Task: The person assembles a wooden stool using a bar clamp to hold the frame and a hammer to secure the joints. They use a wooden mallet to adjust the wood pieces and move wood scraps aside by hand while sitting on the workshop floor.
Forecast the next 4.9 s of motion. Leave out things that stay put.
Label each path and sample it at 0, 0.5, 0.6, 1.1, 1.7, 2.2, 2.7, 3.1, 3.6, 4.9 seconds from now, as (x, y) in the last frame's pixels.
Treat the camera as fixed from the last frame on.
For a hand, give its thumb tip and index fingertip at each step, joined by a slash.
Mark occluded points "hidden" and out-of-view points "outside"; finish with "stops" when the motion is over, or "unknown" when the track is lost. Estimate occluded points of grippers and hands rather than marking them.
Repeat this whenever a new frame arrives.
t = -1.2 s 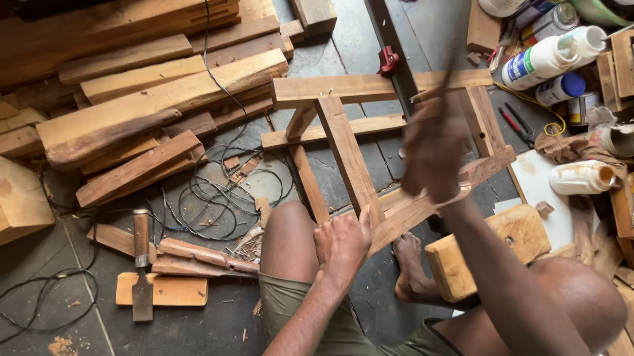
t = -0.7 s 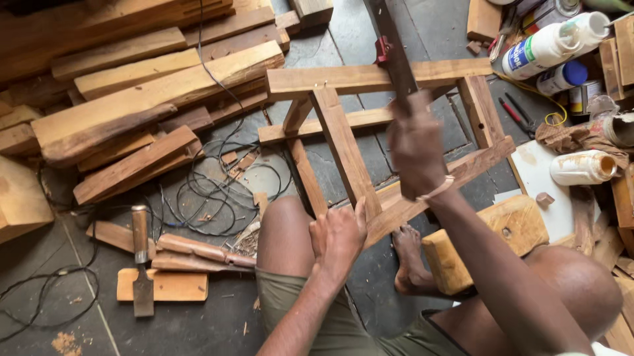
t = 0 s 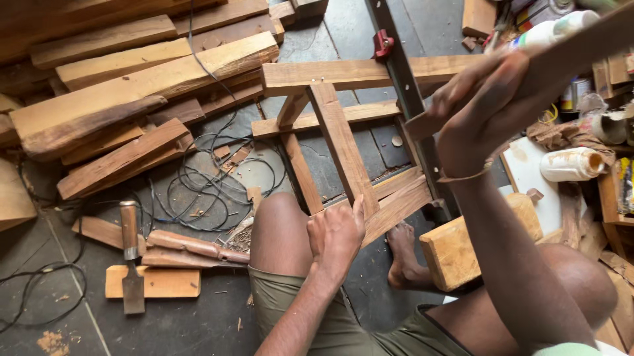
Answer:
hammer with dark wooden handle: (555, 64) (557, 43) (481, 73) (471, 55) (402, 71) (385, 83) (558, 108) (527, 265) (544, 238) hidden
left hand: (362, 201)/(347, 223) (362, 201)/(346, 225) (363, 199)/(348, 224) (363, 199)/(348, 223) (364, 198)/(350, 222) (364, 197)/(350, 219) (366, 204)/(346, 211) (367, 202)/(358, 204) (377, 203)/(367, 195) (497, 241)/(471, 189)
right hand: (394, 125)/(398, 125) (475, 70)/(463, 78) (419, 101)/(419, 96) (406, 90)/(413, 83) (388, 106)/(392, 106) (381, 122)/(388, 116) (546, 149)/(569, 128) (521, 277)/(522, 286) (535, 234)/(534, 229) (529, 332)/(517, 324)

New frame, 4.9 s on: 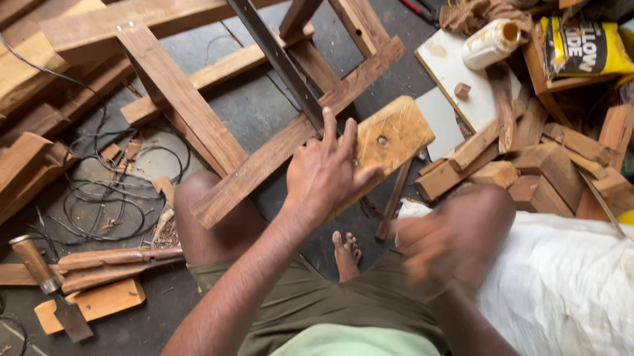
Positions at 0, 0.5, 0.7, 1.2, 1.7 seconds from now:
metal handle rod of the bar clamp: hidden (298, 275) (329, 248) (377, 210) (493, 196)
left hand: (381, 169)/(344, 119) (376, 165)/(339, 145) (376, 163)/(336, 146) (377, 169)/(339, 148) (378, 181)/(344, 149)
right hand: (414, 263)/(413, 254) (289, 294)/(285, 281) (323, 264)/(321, 253) (428, 203)/(443, 202) (457, 175)/(447, 170)

